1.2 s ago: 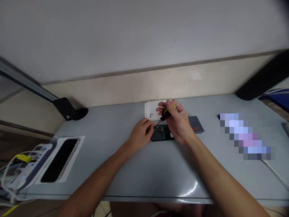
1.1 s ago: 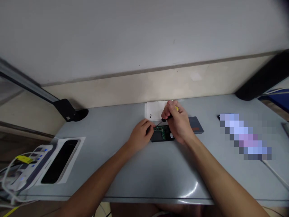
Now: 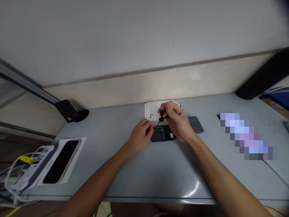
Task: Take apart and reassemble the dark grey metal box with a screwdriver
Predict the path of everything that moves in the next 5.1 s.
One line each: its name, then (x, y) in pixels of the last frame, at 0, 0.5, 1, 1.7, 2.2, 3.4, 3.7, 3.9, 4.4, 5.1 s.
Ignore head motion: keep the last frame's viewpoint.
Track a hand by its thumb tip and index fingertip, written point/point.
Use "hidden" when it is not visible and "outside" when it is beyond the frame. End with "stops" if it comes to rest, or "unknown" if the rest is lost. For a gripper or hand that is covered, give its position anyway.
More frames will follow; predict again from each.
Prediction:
black and yellow screwdriver: (164, 115) (167, 113) (169, 118) (169, 118) (164, 116) (165, 116) (169, 117) (165, 114) (171, 115) (195, 127)
dark grey vented metal box cover: (195, 125) (195, 125) (195, 125) (195, 125) (195, 125) (195, 125) (195, 125) (195, 125) (195, 125) (185, 126)
left hand: (151, 127)/(155, 129) (151, 126)/(156, 128) (152, 126)/(156, 128) (152, 126)/(156, 129) (151, 127)/(156, 128) (152, 126)/(156, 129) (152, 126)/(156, 128) (152, 126)/(155, 129) (151, 127)/(156, 128) (156, 143)/(160, 125)
right hand: (166, 104)/(162, 111) (174, 99)/(160, 104) (166, 102)/(172, 113) (165, 101)/(169, 114) (165, 104)/(168, 112) (166, 101)/(165, 110) (164, 101)/(169, 112) (169, 99)/(160, 100) (161, 105)/(169, 111) (192, 134)/(184, 120)

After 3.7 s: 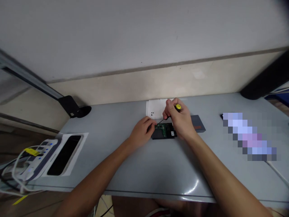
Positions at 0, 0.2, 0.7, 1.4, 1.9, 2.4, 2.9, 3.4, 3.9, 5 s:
black and yellow screwdriver: (170, 115) (167, 111) (173, 112) (197, 126) (192, 131) (184, 133) (194, 104) (174, 110) (172, 111) (182, 113)
dark grey vented metal box cover: (197, 124) (197, 124) (197, 124) (187, 125) (179, 132) (169, 130) (168, 129) (167, 129) (165, 124) (166, 122)
left hand: (153, 124)/(157, 126) (153, 124)/(157, 127) (153, 125)/(157, 126) (157, 141)/(162, 122) (157, 142)/(161, 122) (158, 141)/(161, 117) (163, 143)/(164, 123) (158, 128)/(160, 127) (161, 132)/(160, 124) (159, 130)/(157, 122)
right hand: (167, 98)/(171, 110) (171, 97)/(162, 98) (163, 102)/(171, 108) (193, 133)/(185, 119) (188, 141)/(178, 128) (177, 141)/(168, 125) (208, 86)/(192, 91) (180, 99)/(173, 109) (175, 101)/(171, 111) (186, 98)/(180, 110)

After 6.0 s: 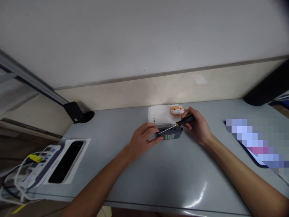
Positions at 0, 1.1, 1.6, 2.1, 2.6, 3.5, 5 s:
black and yellow screwdriver: (184, 121) (183, 121) (183, 121) (181, 121) (182, 121) (174, 118) (194, 117)
left hand: (162, 137)/(159, 133) (160, 133)/(159, 133) (159, 133)/(158, 132) (159, 134)/(158, 133) (159, 133)/(158, 133) (159, 134)/(157, 136) (165, 135)/(168, 134)
right hand: (187, 106)/(182, 118) (186, 106)/(182, 117) (186, 106)/(182, 117) (183, 107)/(181, 118) (186, 105)/(182, 118) (177, 110)/(172, 117) (197, 102)/(193, 116)

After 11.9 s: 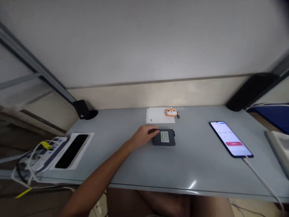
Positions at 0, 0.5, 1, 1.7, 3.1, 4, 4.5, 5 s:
black and yellow screwdriver: hidden hidden (217, 102) (170, 113) (172, 114) (172, 115) (173, 115) (176, 115)
dark grey metal box base with circuit board: (164, 137) (165, 138) (164, 136) (163, 132) stops
dark grey vented metal box cover: (164, 137) (165, 138) (164, 136) (163, 132) stops
left hand: (158, 131)/(160, 131) (159, 152)/(165, 131) (158, 134)/(161, 134) (157, 138)/(158, 132) (150, 120)/(151, 123) stops

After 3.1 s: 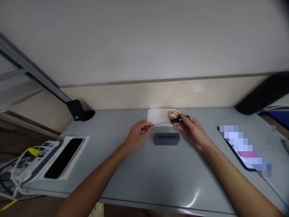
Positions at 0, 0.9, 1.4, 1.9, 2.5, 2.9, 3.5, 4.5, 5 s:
black and yellow screwdriver: (177, 120) (178, 121) (179, 121) (184, 121) (182, 122) (184, 122) (187, 120) (183, 122) (214, 117)
left hand: (152, 126)/(153, 129) (151, 128)/(152, 131) (153, 129)/(153, 130) (151, 129)/(152, 132) (155, 134)/(157, 137) (155, 134)/(157, 138) (159, 133)/(156, 135) (158, 134)/(158, 135) (163, 145)/(161, 136)
right hand: (180, 113)/(175, 117) (180, 114)/(175, 118) (181, 114)/(175, 117) (186, 113)/(181, 118) (183, 114)/(178, 120) (185, 114)/(181, 119) (191, 112)/(185, 118) (185, 114)/(181, 119) (222, 100)/(213, 112)

